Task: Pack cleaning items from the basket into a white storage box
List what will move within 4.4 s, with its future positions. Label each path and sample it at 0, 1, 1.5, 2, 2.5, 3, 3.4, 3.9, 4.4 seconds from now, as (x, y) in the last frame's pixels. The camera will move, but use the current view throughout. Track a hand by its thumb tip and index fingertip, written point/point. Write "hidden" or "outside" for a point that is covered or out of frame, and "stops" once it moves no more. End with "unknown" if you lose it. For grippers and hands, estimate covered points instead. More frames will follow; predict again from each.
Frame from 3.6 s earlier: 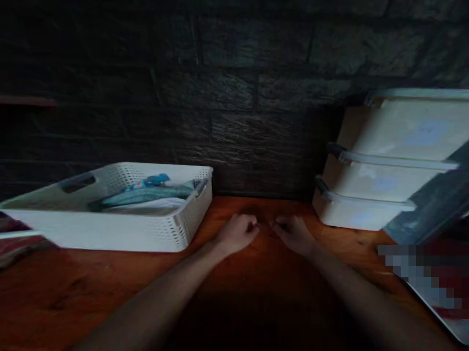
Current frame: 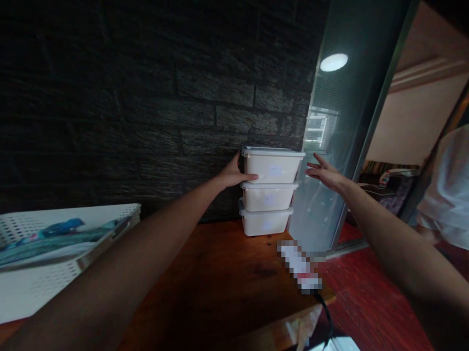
white storage box: (272, 168) (253, 136) (151, 179) (168, 230) (176, 251) stops
gray box lid with handle: (273, 151) (255, 114) (170, 143) (180, 200) (187, 221) stops
left hand: (257, 177)/(242, 150) (228, 133)/(210, 112) (94, 174)/(72, 139) (128, 227)/(115, 204) (126, 254)/(123, 227) (129, 254)/(125, 231) (130, 254)/(126, 229) (129, 253)/(127, 230) (106, 249)/(133, 229)
right hand: (305, 172)/(313, 154) (283, 135)/(295, 117) (205, 172)/(221, 148) (209, 217)/(219, 197) (214, 237)/(221, 215) stops

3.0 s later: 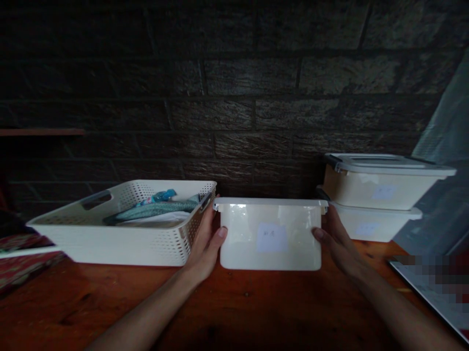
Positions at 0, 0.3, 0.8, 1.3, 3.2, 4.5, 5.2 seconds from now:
white storage box: (270, 236) (271, 235) (272, 235) (272, 238) (275, 296) (279, 323) (293, 328)
gray box lid with handle: (270, 202) (271, 201) (271, 201) (272, 204) (270, 240) (275, 266) (278, 267)
left hand: (222, 227)/(215, 202) (223, 228)/(215, 200) (222, 227)/(215, 202) (205, 218)/(222, 201) (230, 230)/(228, 223) (208, 261)/(214, 270) (205, 251)/(216, 257)
right hand: (314, 228)/(316, 200) (314, 228)/(315, 202) (314, 228)/(315, 200) (313, 230)/(315, 199) (314, 226)/(310, 225) (349, 256)/(322, 246) (345, 253)/(331, 243)

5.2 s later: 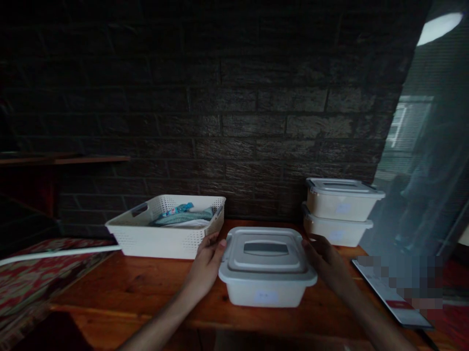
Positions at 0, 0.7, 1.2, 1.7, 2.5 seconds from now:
gray box lid with handle: (267, 253) (332, 180) (368, 229) (394, 264) (340, 287)
left hand: (225, 241)/(230, 248) (258, 175)/(257, 163) (300, 251)/(293, 234) (268, 283)/(269, 288) (255, 276)/(260, 262)
right hand: (304, 243)/(302, 241) (420, 176)/(417, 166) unknown

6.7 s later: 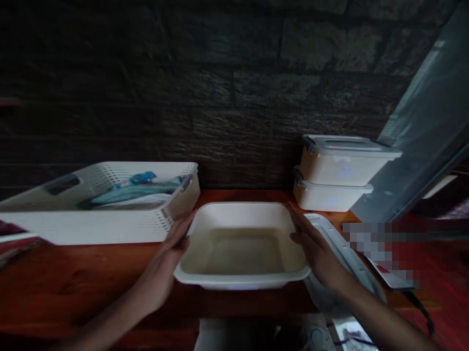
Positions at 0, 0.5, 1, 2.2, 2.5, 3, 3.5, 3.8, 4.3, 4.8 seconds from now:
teal cleaning cloth: (136, 192) (136, 192) (141, 194) (213, 197) (208, 215) (235, 205) (247, 157) (247, 153) (244, 144) (244, 146)
left hand: (187, 238)/(195, 213) (135, 247)/(160, 218) (107, 186)/(102, 186) (196, 179)/(191, 187) (230, 164)/(225, 176) (149, 116)/(160, 133) (129, 44)/(143, 77) (117, 15)/(130, 53) outside/(94, 7) outside/(110, 21)
right hand: (292, 233)/(289, 204) (286, 205)/(284, 187) (135, 187)/(147, 186) (235, 173)/(243, 188) (227, 187)/(240, 193) (297, 132)/(287, 155) (337, 70)/(324, 100) (327, 69)/(317, 90) (329, 52)/(318, 71) (331, 56)/(319, 71)

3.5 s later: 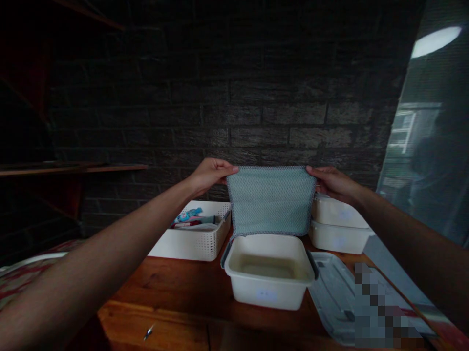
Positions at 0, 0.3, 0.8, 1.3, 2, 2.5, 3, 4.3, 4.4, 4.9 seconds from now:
teal cleaning cloth: (271, 201) (271, 199) (269, 194) (270, 195) (273, 204) (271, 208) (270, 200) (277, 201) (276, 203) (291, 231)
left hand: (239, 168)/(236, 173) (237, 162)/(234, 167) (233, 155)/(231, 160) (234, 157)/(232, 161) (234, 164)/(233, 170) (238, 168)/(238, 173) (232, 163)/(232, 168) (239, 164)/(239, 169) (240, 165)/(239, 170) (271, 171)/(270, 192)
right hand: (308, 169)/(306, 178) (306, 166)/(304, 172) (305, 161)/(303, 166) (307, 162)/(303, 167) (305, 171)/(301, 172) (300, 172)/(299, 177) (304, 170)/(304, 177) (312, 169)/(314, 174) (312, 170)/(314, 175) (272, 179)/(274, 185)

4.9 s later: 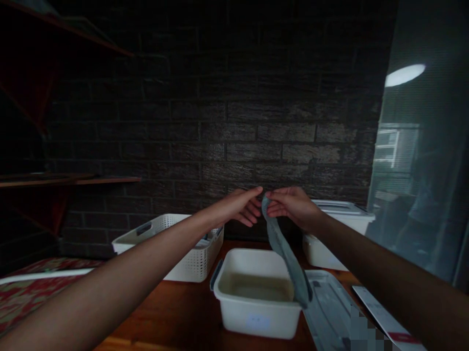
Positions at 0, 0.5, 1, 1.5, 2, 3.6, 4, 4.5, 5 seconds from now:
teal cleaning cloth: (284, 249) (250, 247) (256, 241) (270, 219) (271, 212) (269, 197) (275, 199) (273, 203) (269, 203)
left hand: (264, 188)/(263, 208) (262, 199)/(262, 208) (246, 185)/(246, 193) (239, 190)/(240, 193) (236, 179)/(237, 182) (233, 167)/(233, 172) (237, 168)/(237, 172) (240, 172)/(239, 176) (236, 174)/(235, 179)
right hand: (264, 195)/(266, 202) (274, 207)/(272, 193) (285, 227)/(285, 235) (305, 195)/(303, 198) (304, 179)/(305, 181) unknown

